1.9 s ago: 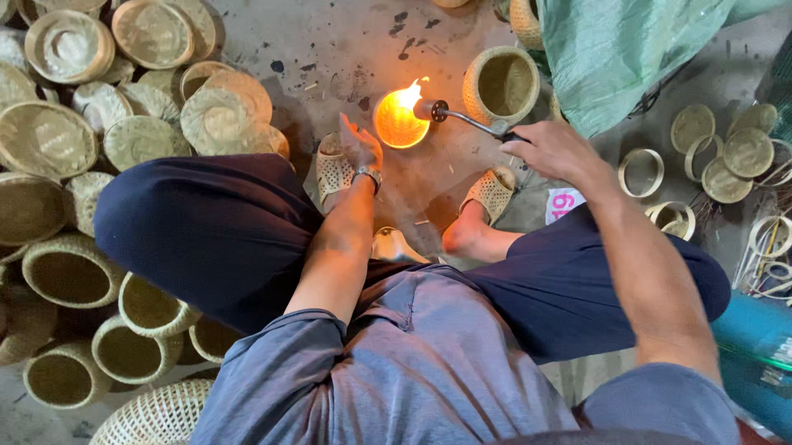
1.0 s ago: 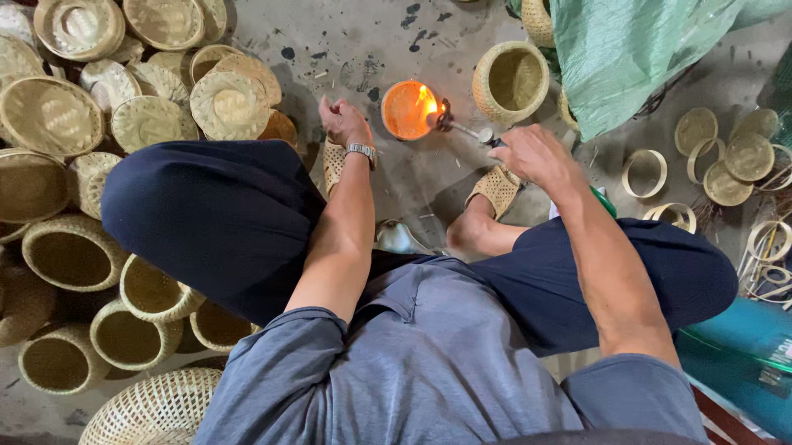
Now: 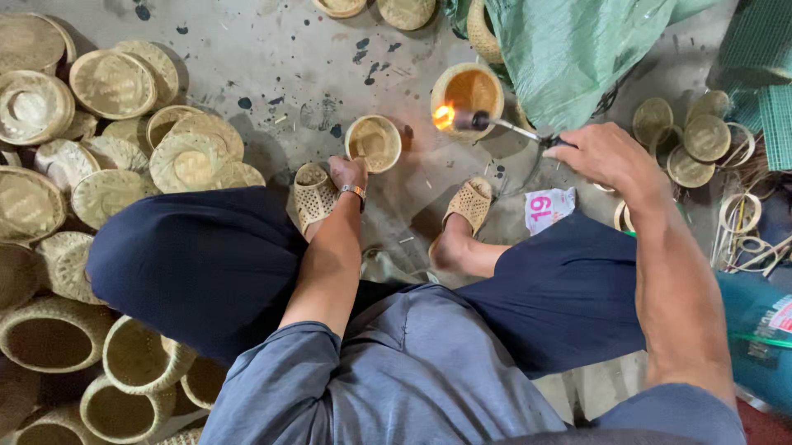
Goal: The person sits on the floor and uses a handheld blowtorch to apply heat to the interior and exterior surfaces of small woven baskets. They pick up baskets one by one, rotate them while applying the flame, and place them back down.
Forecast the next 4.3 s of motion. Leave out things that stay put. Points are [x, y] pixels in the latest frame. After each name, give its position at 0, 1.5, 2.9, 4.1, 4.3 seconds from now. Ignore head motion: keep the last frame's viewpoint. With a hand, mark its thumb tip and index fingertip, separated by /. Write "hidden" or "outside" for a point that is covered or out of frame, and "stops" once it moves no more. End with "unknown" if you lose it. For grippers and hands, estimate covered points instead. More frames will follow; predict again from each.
handheld blowtorch: [512, 127] [568, 90] [511, 120] [550, 74] [544, 80]
round woven basket: [468, 99] [468, 99] [446, 127] [352, 42] [343, 32]
shallow woven lid: [372, 143] [208, 101] stops
left hand: [358, 158]/[346, 162] [454, 184]/[471, 157] [429, 172]/[439, 154] [300, 63]/[319, 49] [294, 60]/[308, 42]
right hand: [551, 151]/[567, 154] [591, 128]/[605, 131] [534, 148]/[550, 148] [605, 119]/[592, 137] [595, 122]/[583, 133]

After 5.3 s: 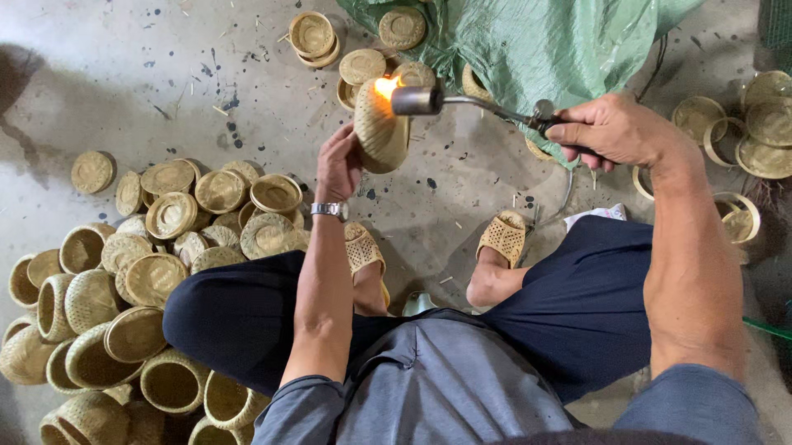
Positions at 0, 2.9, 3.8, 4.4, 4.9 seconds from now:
handheld blowtorch: [490, 106] [527, 12] [649, 52] [667, 58] [596, 57]
shallow woven lid: [361, 66] [361, 66] [366, 59] [362, 88] [404, 154]
left hand: [352, 134]/[361, 120] [176, 217]/[154, 195] [366, 79]/[372, 58] [345, 94]/[338, 78] [422, 112]/[402, 68]
right hand: [552, 131]/[553, 144] [612, 87]/[616, 92] [706, 152]/[701, 175] [732, 174]/[725, 197] [641, 138]/[655, 127]

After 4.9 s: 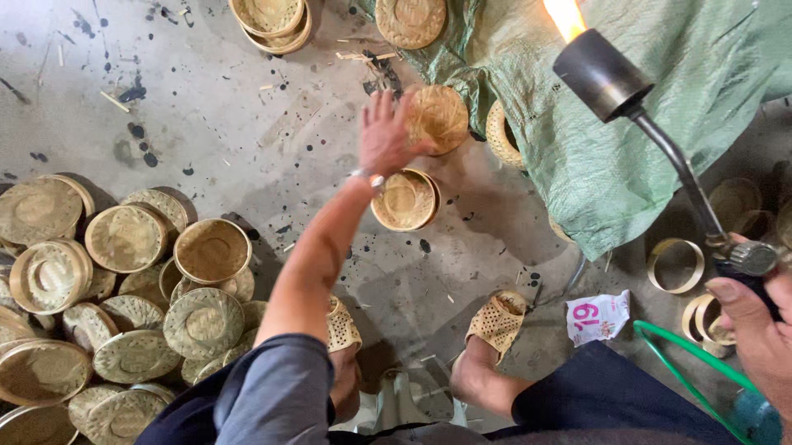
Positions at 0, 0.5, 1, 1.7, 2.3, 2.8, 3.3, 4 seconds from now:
handheld blowtorch: [673, 155] [680, 167] [669, 156] [728, 150] [698, 142] [702, 144] [667, 150] [621, 215]
shallow woven lid: [436, 119] [443, 126] [428, 172] [438, 166] [438, 166] [438, 166] [438, 166] hidden
shallow woven lid: [411, 16] [411, 16] [411, 16] outside [383, 28] [425, 183] [425, 183] hidden
shallow woven lid: [266, 9] [266, 9] [266, 9] [266, 9] [266, 9] [266, 9] [267, 13] [446, 210]
left hand: [428, 147]/[408, 89] [422, 143]/[420, 114] [424, 211]/[438, 192] [416, 41]/outside [352, 37]/[350, 23] [339, 50]/[325, 12] [295, 61]/[293, 49] [420, 243]/[432, 221]
right hand: [718, 282]/[730, 264] [722, 291]/[725, 261] [709, 268]/[722, 242] [738, 276]/[753, 256] [722, 260]/[736, 239] [728, 272]/[748, 249] [700, 265]/[716, 240] [665, 297]/[679, 276]

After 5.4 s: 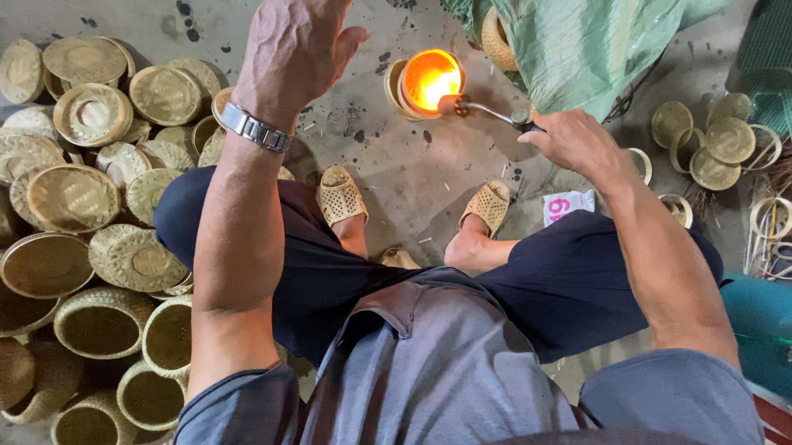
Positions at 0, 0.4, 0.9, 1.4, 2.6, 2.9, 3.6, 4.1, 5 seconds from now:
handheld blowtorch: [490, 112] [466, 79] [528, 35] [588, 11] [513, 85] [523, 101] [562, 50] [475, 84] [485, 47]
shallow woven lid: [433, 80] [433, 80] [433, 80] [437, 74] [422, 47] [422, 34] [237, 33] hidden hidden
left hand: [360, 40]/outside [360, 50]/outside [384, 106]/[382, 107] [417, 119]/[421, 113] [351, 55]/[360, 45] [349, 49]/[355, 38] [190, 57]/[192, 57] [26, 140]/[30, 137] [402, 138]/[407, 128]
right hand: [525, 137]/[538, 131] [490, 109]/[509, 107] [564, 81]/[579, 76] [612, 80]/[630, 67] [568, 131]/[567, 114] [581, 135]/[572, 126] [605, 105]/[606, 95] [498, 108]/[511, 108] [507, 79]/[524, 79]

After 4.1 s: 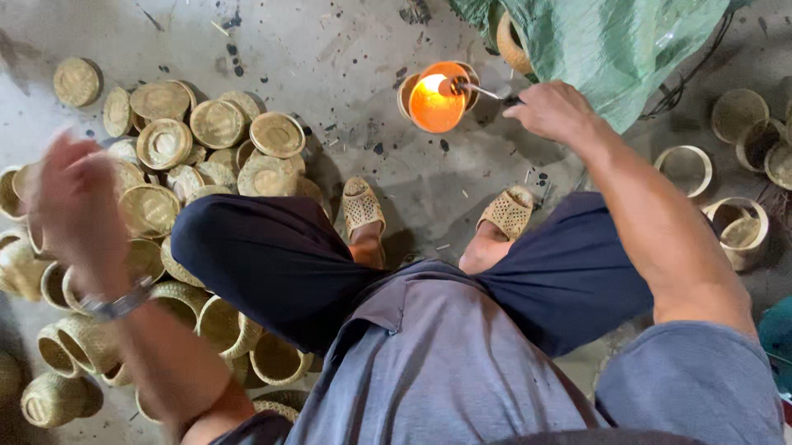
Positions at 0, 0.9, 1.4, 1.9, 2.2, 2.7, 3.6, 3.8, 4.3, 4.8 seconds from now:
handheld blowtorch: [485, 91] [489, 55] [529, 50] [479, 72] [488, 84] [508, 21] [422, 82] [445, 38] [494, 44] [498, 85]
shallow woven lid: [437, 104] [437, 104] [433, 91] [413, 67] [397, 70] [330, 62] [332, 74] [274, 86] [147, 192] [147, 192]
left hand: [105, 165]/[109, 163] [425, 148]/[430, 138] [419, 118]/[424, 111] [382, 86]/[387, 80] [368, 86]/[374, 79] [306, 86]/[311, 78] [297, 104]/[300, 93] [250, 128]/[248, 122] [361, 147]/[359, 141] [388, 157]/[387, 154]
right hand: [508, 113]/[525, 111] [513, 83]/[533, 82] [565, 80]/[577, 85] [538, 96]/[539, 92] [543, 102]/[545, 101] [548, 63]/[554, 67] [494, 94]/[486, 86] [513, 71]/[513, 68] [546, 70]/[562, 80] [529, 96]/[552, 105]

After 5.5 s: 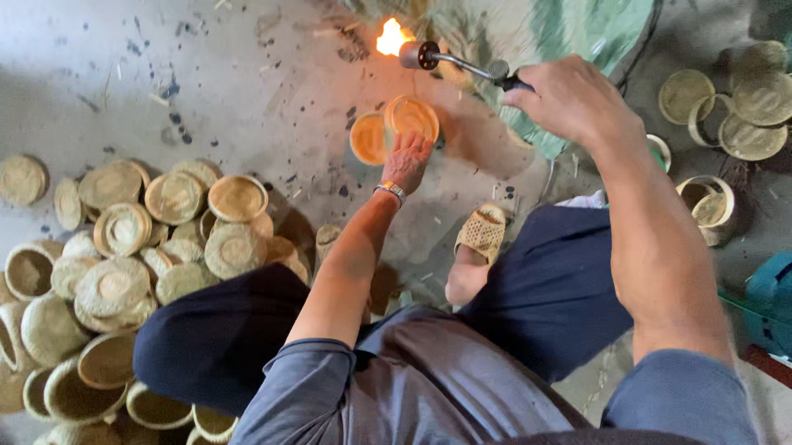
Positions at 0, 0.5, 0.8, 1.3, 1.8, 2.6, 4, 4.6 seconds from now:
handheld blowtorch: [465, 66] [503, 69] [452, 100] [436, 125] [445, 117] [485, 42] [420, 129] [408, 145]
shallow woven lid: [412, 121] [398, 122] [387, 119] [360, 115] [323, 125] [80, 308] stops
left hand: [420, 157]/[428, 141] [397, 141]/[398, 133] [356, 131]/[360, 122] [331, 135]/[334, 125] [298, 148]/[298, 137] [378, 153]/[367, 149] [359, 165]/[350, 157] [352, 213]/[354, 212]
right hand: [506, 97]/[525, 90] [539, 101]/[550, 101] [500, 127]/[509, 129] [504, 143]/[502, 133] [497, 136]/[504, 129] [533, 85]/[542, 69] [453, 150]/[470, 144] [431, 156]/[453, 144]

